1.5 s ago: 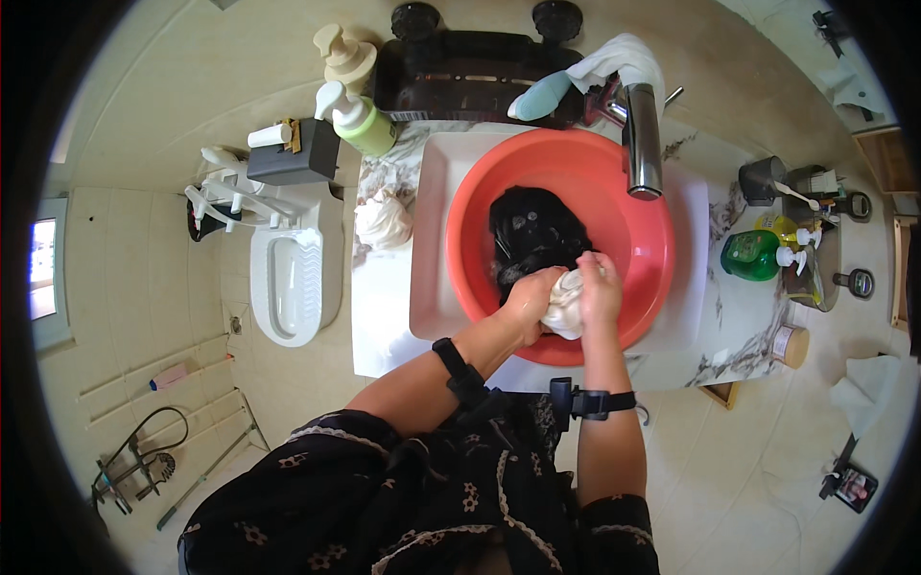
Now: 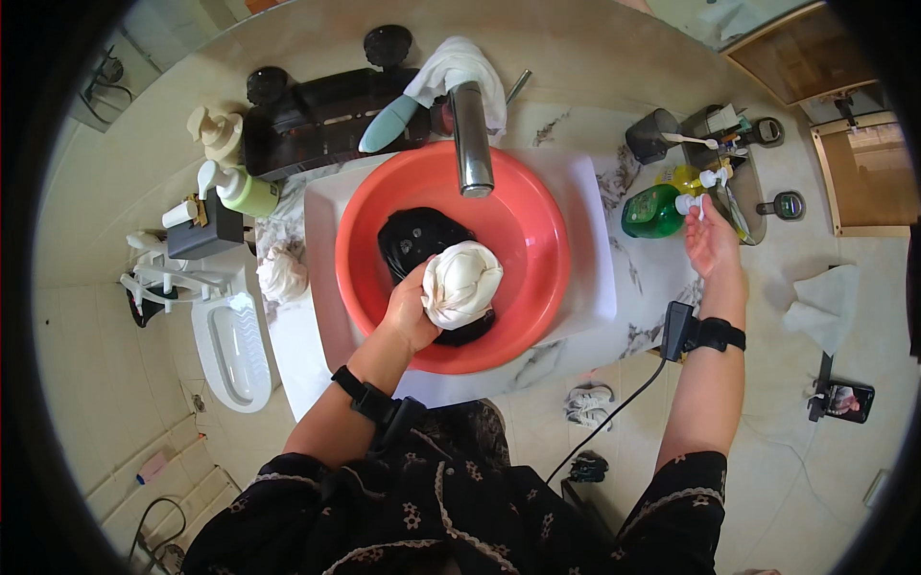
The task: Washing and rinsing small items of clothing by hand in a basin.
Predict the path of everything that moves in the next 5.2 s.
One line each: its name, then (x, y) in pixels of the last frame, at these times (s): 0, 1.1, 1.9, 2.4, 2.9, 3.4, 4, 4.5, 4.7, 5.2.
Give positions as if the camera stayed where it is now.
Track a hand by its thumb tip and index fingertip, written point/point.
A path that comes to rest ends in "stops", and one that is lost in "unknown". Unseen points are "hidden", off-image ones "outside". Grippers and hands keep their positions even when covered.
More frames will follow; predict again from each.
white garment: (460, 285) (461, 272) (448, 302) (481, 304) (445, 310) (470, 303) (490, 300) (488, 281) (490, 272) (452, 276)
left hand: (434, 254)/(465, 252) (440, 265)/(461, 259) (438, 261)/(455, 272) (456, 261)/(476, 270) (445, 266)/(464, 273) (430, 259)/(468, 269) (441, 277)/(452, 253) (383, 268)/(377, 244) (357, 263)/(355, 244) (355, 226)/(371, 230)
right hand: (708, 190)/(694, 205) (430, 331)/(438, 285) (414, 305)/(432, 301) (493, 252)/(489, 250) (418, 290)/(446, 293) (507, 242)/(513, 251) (553, 261)/(552, 250) (685, 257)/(670, 239) (672, 258)/(671, 237) (609, 255)/(598, 241)

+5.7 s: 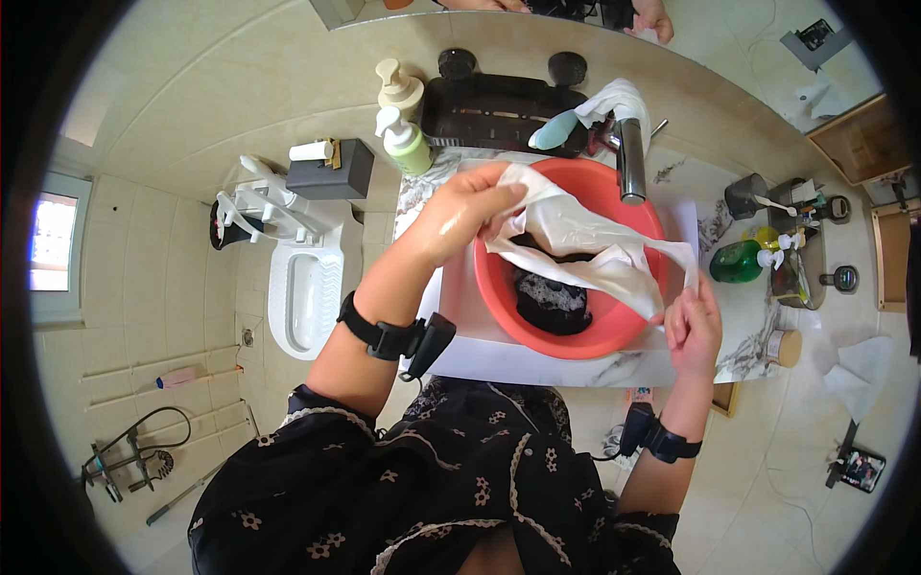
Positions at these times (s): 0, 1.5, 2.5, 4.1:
white garment: (587, 244) (639, 272) (563, 249) (579, 236)
left hand: (521, 186)/(528, 196) (569, 291)/(590, 260) (542, 208)/(528, 194) (564, 226)/(573, 233)
right hand: (691, 288)/(678, 271) (698, 263)/(700, 253) (594, 254)/(610, 247) (608, 233)/(615, 217)

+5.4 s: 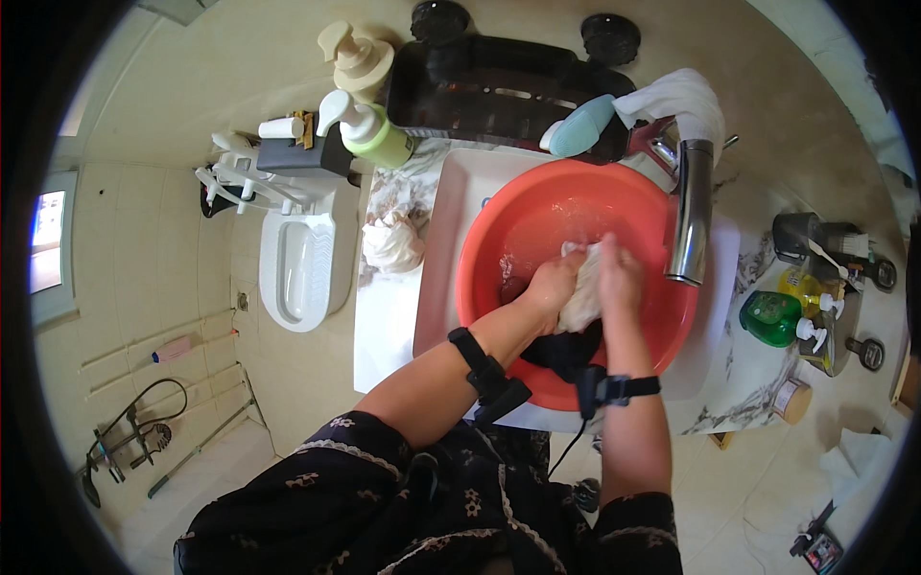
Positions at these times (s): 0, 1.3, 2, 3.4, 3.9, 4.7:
white garment: (583, 287) (591, 313) (571, 319) (594, 298) (575, 318) (593, 303)
left hand: (586, 250)/(592, 262) (580, 269)/(601, 278) (574, 283)/(590, 285) (563, 258)/(594, 268) (586, 280)/(620, 290) (573, 293)/(597, 298)
right hand: (607, 235)/(605, 246) (646, 297)/(665, 283) (818, 307)/(799, 314) (553, 326)/(594, 294) (635, 309)/(607, 281) (603, 307)/(624, 290)

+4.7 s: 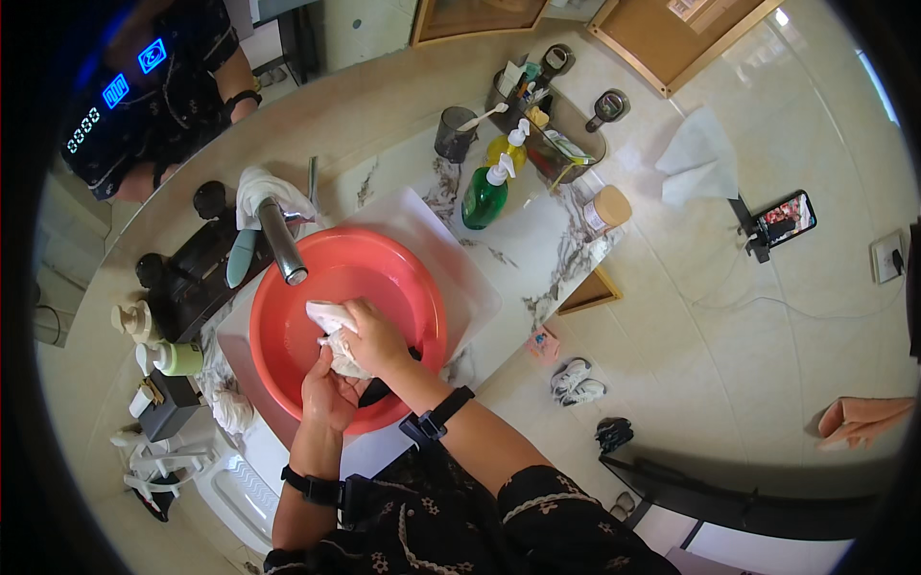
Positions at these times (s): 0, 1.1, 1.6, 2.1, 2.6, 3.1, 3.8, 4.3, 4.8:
white garment: (338, 336) (324, 329) (334, 339) (346, 367) (312, 341) (357, 355) (344, 346) (331, 346) (342, 362)
left hand: (324, 343)/(346, 331) (303, 342)/(331, 320) (309, 333)/(344, 319) (304, 322)/(345, 325) (307, 335)/(327, 319) (331, 331)/(348, 327) (323, 330)/(337, 332) (315, 332)/(330, 332) (325, 335)/(344, 329)
right hand: (343, 332)/(340, 311) (310, 373)/(312, 356) (331, 348)/(335, 325) (334, 333)/(339, 318) (325, 379)/(329, 369) (352, 309)/(360, 307) (326, 338)/(330, 335) (329, 347)/(329, 307) (332, 342)/(335, 329)

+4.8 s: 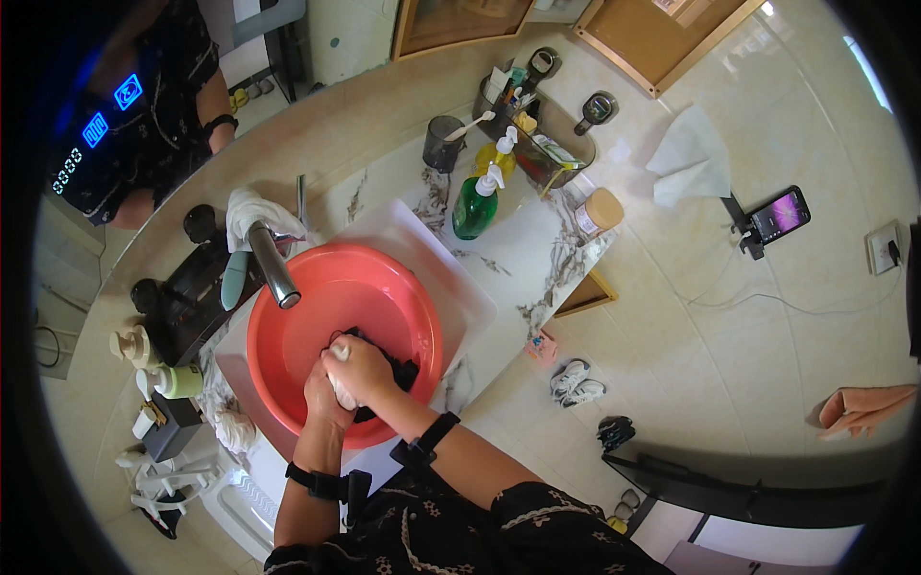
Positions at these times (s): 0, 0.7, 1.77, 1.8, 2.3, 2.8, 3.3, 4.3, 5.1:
white garment: (343, 377) (352, 370) (328, 375) (323, 380) (348, 368) (348, 392) (331, 309) (288, 346) (327, 336)
left hand: (325, 349)/(344, 343) (320, 345)/(341, 341) (304, 352)/(331, 343) (302, 355)/(325, 350) (316, 349)/(339, 340) (328, 354)/(350, 344) (336, 349)/(325, 341) (282, 333)/(309, 326) (297, 350)/(309, 346)
right hand: (332, 357)/(334, 343) (343, 335)/(337, 326) (339, 364)/(345, 346) (332, 385)/(334, 366) (362, 321)/(367, 310) (331, 343)/(337, 344) (330, 293)/(339, 275) (288, 347)/(288, 333) (328, 311)/(336, 288)

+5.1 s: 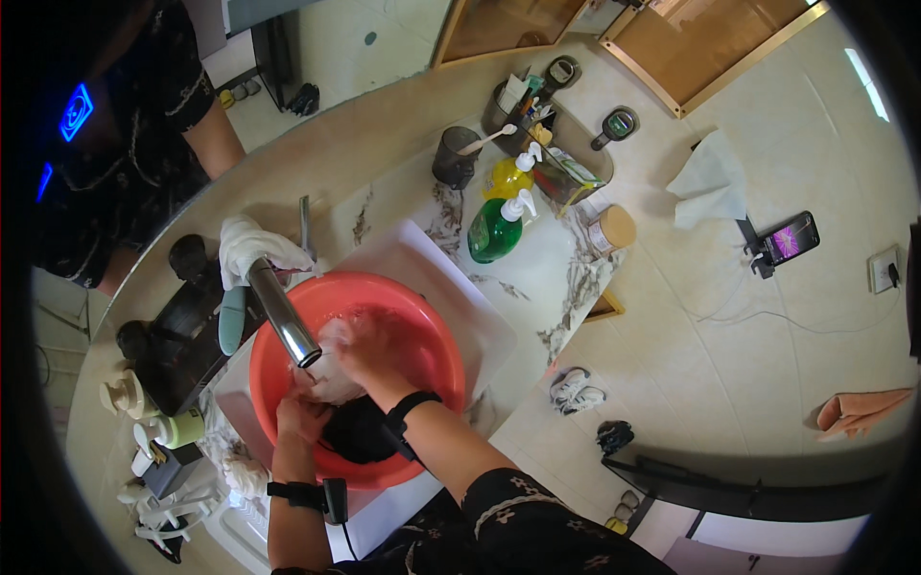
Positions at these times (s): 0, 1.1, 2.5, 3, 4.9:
white garment: (332, 367) (340, 420) (386, 356) (343, 348) (366, 364)
left hand: (301, 383)/(313, 376) (320, 384)/(343, 377) (361, 407)/(328, 379) (304, 353)/(331, 345) (319, 381)/(333, 372)
right hand: (334, 342)/(340, 316) (311, 371)/(323, 374) (394, 358)/(394, 334) (346, 358)/(347, 327) (354, 330)/(362, 325)

